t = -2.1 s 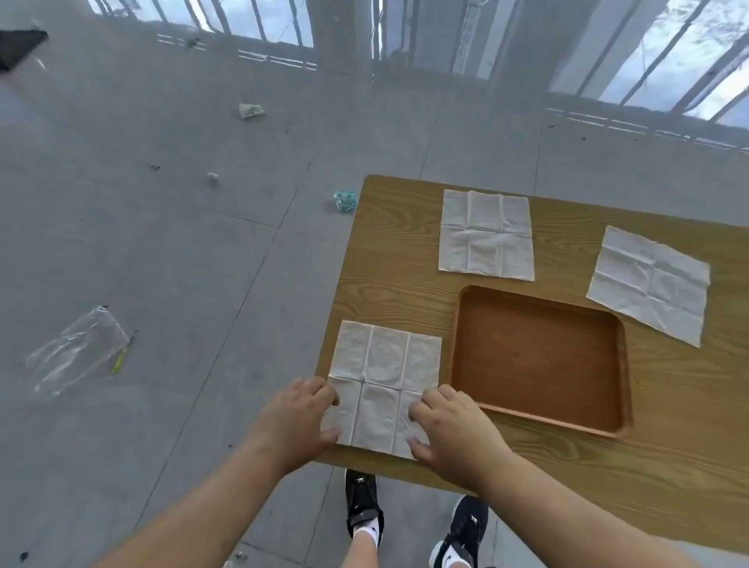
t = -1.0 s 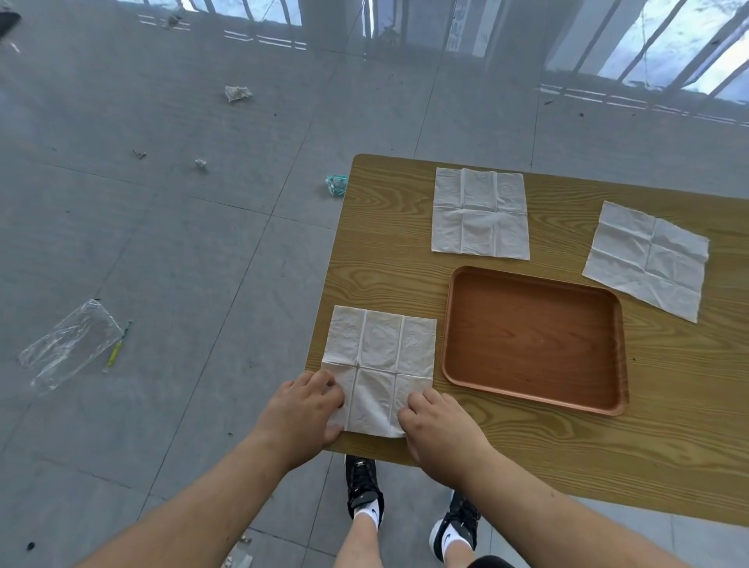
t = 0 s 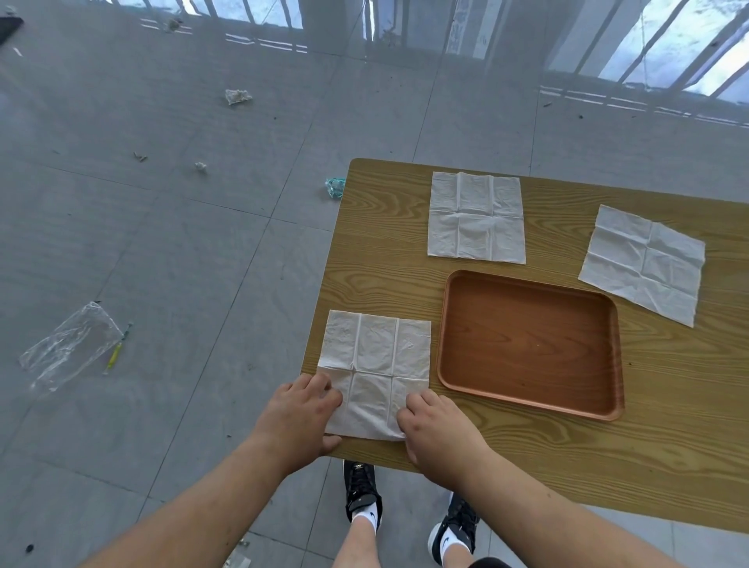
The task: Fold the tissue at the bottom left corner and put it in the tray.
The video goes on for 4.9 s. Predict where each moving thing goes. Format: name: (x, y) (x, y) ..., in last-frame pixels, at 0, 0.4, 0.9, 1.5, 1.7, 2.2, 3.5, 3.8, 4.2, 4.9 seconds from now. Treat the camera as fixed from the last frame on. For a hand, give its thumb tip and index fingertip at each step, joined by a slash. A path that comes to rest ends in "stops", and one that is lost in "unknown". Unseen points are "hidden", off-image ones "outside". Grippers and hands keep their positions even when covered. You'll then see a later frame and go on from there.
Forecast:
white paper tissue: (372, 375) (374, 375) (376, 371) (365, 376) (364, 376) (366, 353) (366, 346) stops
left hand: (344, 435)/(338, 396) (344, 434)/(342, 399) (334, 417)/(346, 392) (323, 396)/(326, 387) (322, 396)/(325, 388) (327, 357)/(316, 368) (335, 366)/(332, 354) (338, 379)/(335, 370) (338, 367)/(336, 356) (334, 357)/(327, 338)
right hand: (408, 435)/(405, 424) (407, 429)/(408, 422) (409, 412)/(414, 410) (375, 472)/(382, 400) (398, 431)/(393, 412) (406, 363)/(411, 371) (376, 387)/(377, 375) (390, 372)/(383, 356) (375, 389)/(360, 362) (383, 398)/(369, 368)

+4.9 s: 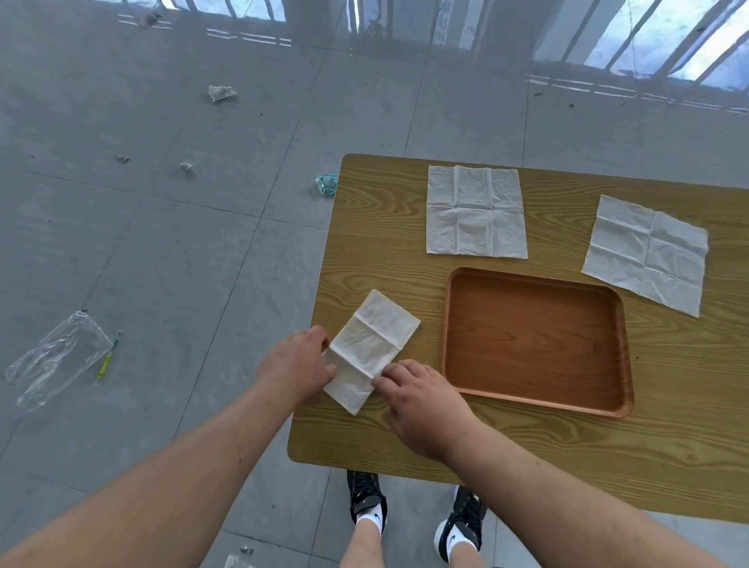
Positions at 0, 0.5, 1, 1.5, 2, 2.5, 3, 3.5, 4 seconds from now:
white paper tissue: (366, 348) (366, 354) (367, 354) (370, 343) (375, 351) (381, 367) (379, 366) (377, 356) (375, 357)
left hand: (333, 364)/(325, 344) (355, 379)/(349, 354) (354, 365)/(353, 354) (344, 354)/(343, 350) (357, 357)/(348, 373) (361, 374)/(353, 380) (364, 378)/(356, 376) (355, 350)/(347, 363) (356, 363)/(347, 369)
right hand: (387, 405)/(371, 374) (391, 389)/(389, 369) (395, 369)/(394, 369) (388, 357)/(387, 351) (394, 353)/(400, 362) (406, 365)/(408, 375) (396, 366)/(399, 370) (399, 341)/(400, 346) (388, 332)/(390, 330)

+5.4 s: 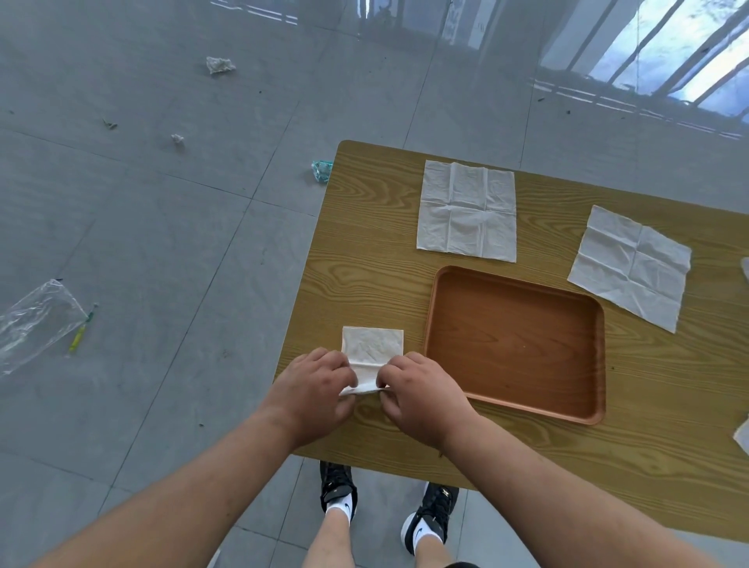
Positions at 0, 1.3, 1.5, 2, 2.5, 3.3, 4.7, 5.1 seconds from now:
white paper tissue: (371, 358) (366, 342) (364, 343) (365, 342) (370, 332) (417, 317) (454, 293) (451, 295)
left hand: (356, 396)/(354, 382) (344, 334)/(333, 344) (343, 338)/(327, 342) (344, 332)/(331, 323) (345, 327)/(339, 327) (406, 321)/(401, 326) (488, 365)/(468, 311) (490, 372)/(468, 317)
right hand: (381, 387)/(379, 384) (386, 323)/(390, 322) (382, 320)/(392, 319) (388, 318)/(405, 324) (385, 333)/(401, 366) (429, 337)/(430, 336) (475, 313)/(458, 282) (470, 309)/(452, 279)

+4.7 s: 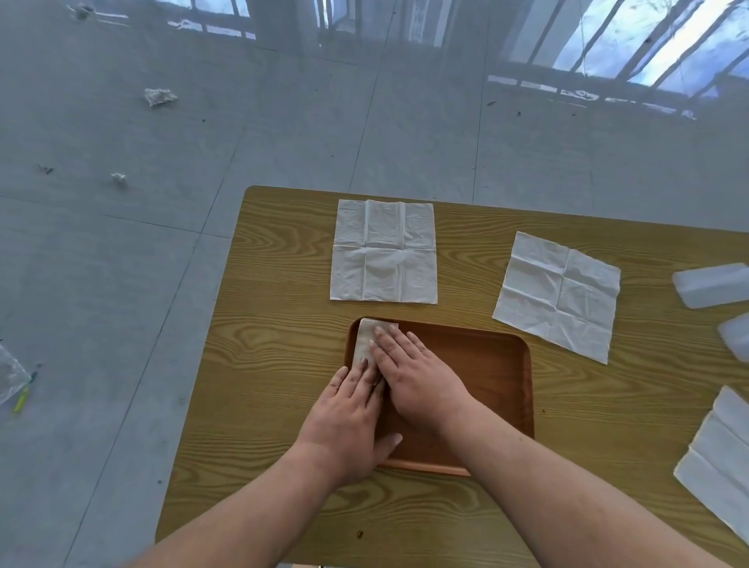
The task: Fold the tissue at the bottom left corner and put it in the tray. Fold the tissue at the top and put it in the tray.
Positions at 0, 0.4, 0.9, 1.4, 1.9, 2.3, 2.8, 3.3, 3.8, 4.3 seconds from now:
left hand: (400, 431)/(382, 368) (403, 439)/(383, 374) (398, 439)/(381, 376) (397, 442)/(380, 376) (397, 438)/(381, 375) (393, 432)/(380, 378) (393, 431)/(380, 378) (370, 355)/(360, 334) (349, 279)/(335, 263) (352, 292)/(348, 285)
right hand: (388, 371)/(371, 336) (383, 366)/(365, 333) (370, 363)/(354, 329) (398, 368)/(374, 333) (407, 376)/(377, 342) (408, 371)/(381, 338) (376, 367)/(352, 336) (401, 322)/(385, 296) (425, 279)/(431, 268) (424, 292)/(425, 291)

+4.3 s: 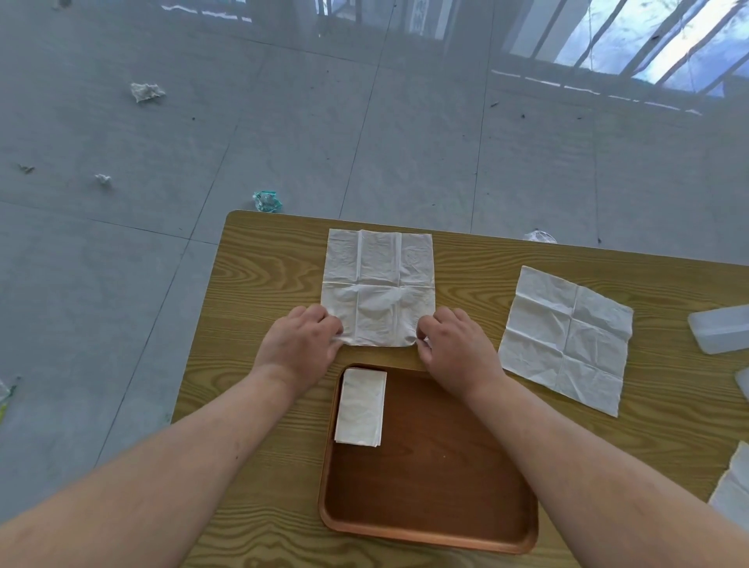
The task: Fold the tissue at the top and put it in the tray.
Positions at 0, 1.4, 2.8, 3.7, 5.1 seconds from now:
white paper tissue: (378, 287) (356, 331) (358, 304) (343, 317) (311, 333)
left hand: (342, 337)/(338, 327) (309, 361)/(312, 352) (323, 318)/(327, 296) (307, 361)/(309, 326) (283, 379)/(292, 364)
right hand: (421, 337)/(421, 334) (380, 393)/(390, 349) (382, 330)/(378, 319) (351, 353)/(348, 322) (317, 384)/(324, 383)

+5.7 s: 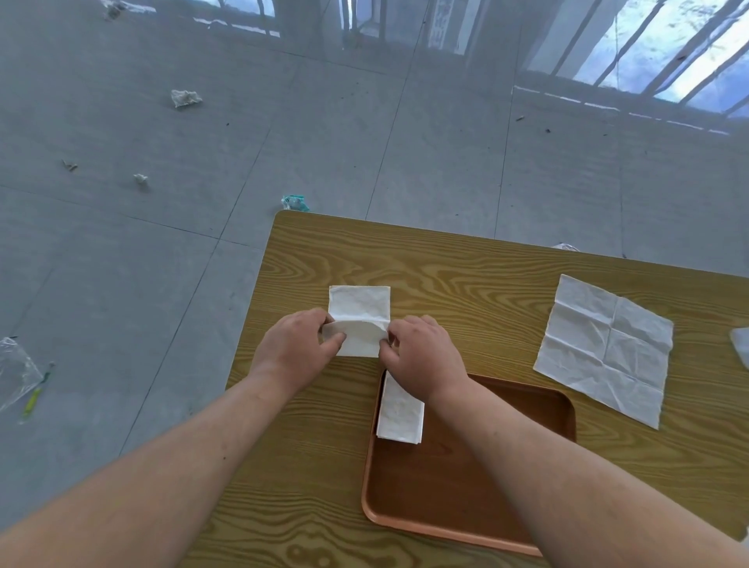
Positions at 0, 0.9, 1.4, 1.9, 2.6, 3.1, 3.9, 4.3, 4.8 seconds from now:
white paper tissue: (357, 321) (358, 319) (362, 312) (365, 309) (370, 310) (369, 312) (357, 307) (359, 315) (360, 319)
left hand: (340, 332)/(329, 336) (355, 357)/(349, 336) (352, 357)/(348, 323) (348, 313)/(338, 303) (350, 306)/(339, 315) (358, 312)/(335, 285) (355, 341)/(351, 320) (354, 332)/(343, 314) (351, 333)/(340, 305)
right hand: (386, 340)/(397, 354) (368, 347)/(378, 334) (376, 341)/(377, 336) (384, 315)/(394, 328) (398, 305)/(404, 317) (396, 299)/(399, 303) (379, 336)/(378, 324) (371, 329)/(378, 301) (382, 323)/(384, 324)

